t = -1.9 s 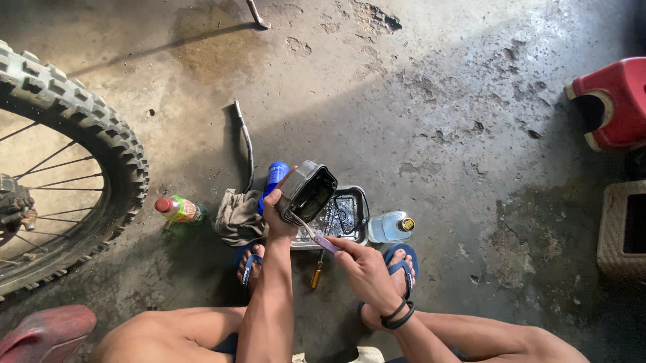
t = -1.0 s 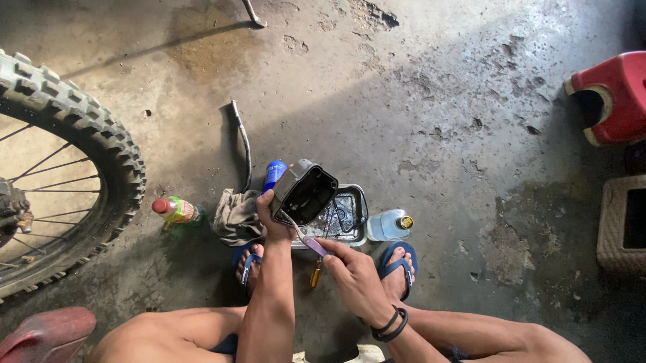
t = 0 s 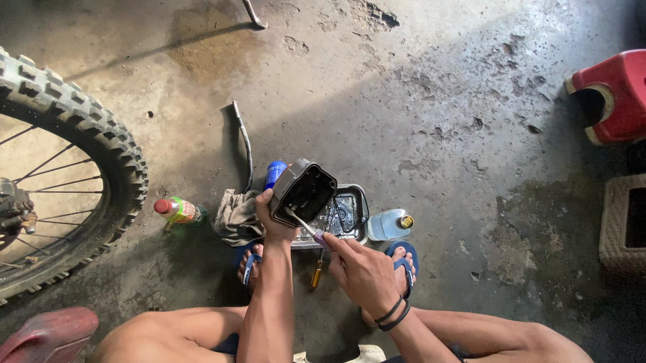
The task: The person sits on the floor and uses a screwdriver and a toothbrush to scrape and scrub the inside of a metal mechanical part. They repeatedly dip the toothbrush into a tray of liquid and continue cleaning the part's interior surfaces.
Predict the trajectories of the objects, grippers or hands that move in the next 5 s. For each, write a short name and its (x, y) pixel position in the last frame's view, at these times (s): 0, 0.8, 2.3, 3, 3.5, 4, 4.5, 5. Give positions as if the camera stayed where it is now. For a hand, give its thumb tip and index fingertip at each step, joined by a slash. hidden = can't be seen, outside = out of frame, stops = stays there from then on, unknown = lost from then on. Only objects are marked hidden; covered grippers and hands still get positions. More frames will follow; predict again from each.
purple and white toothbrush: (312, 232) (329, 229) (339, 212) (325, 218) (336, 196) (330, 196) (333, 201) (322, 220)
left hand: (268, 190)/(292, 169) (281, 189)/(299, 161) (303, 190)/(312, 163) (295, 189)/(296, 161) (300, 187)/(305, 161) (287, 180)/(293, 159) (285, 189)/(293, 162) (281, 191)/(291, 160)
right hand: (336, 253)/(326, 235) (350, 247)/(342, 234) (353, 231)/(346, 216) (339, 242)/(329, 217) (359, 210)/(341, 194) (357, 211)/(338, 196) (352, 217)/(340, 200) (343, 237)/(329, 218)

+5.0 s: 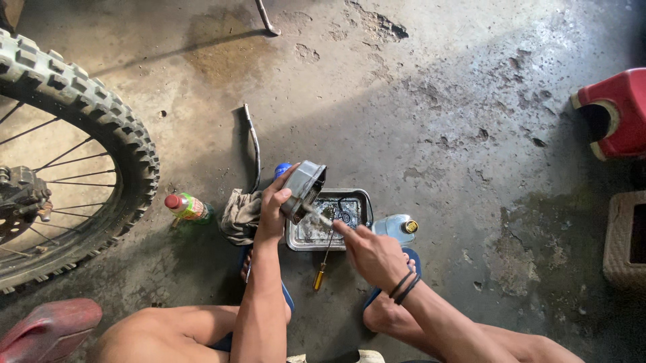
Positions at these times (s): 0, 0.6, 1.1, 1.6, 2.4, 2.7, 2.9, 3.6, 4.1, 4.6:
purple and white toothbrush: (327, 222) (342, 205) (335, 214) (322, 229) (330, 192) (329, 201) (328, 204) (320, 215) (331, 203) (334, 198)
left hand: (289, 191)/(300, 162) (293, 189)/(302, 162) (299, 190)/(308, 164) (292, 188)/(299, 162) (276, 183)/(300, 173) (280, 186)/(306, 177) (282, 188)/(305, 177) (277, 184)/(303, 171) stops
right hand: (348, 240)/(334, 221) (362, 225)/(351, 204) (350, 232)/(341, 215) (335, 239)/(326, 225) (351, 219)/(339, 196) (348, 225)/(333, 204) (351, 229)/(333, 206) (344, 239)/(327, 217) (362, 223)/(341, 206) (354, 222)/(339, 200)

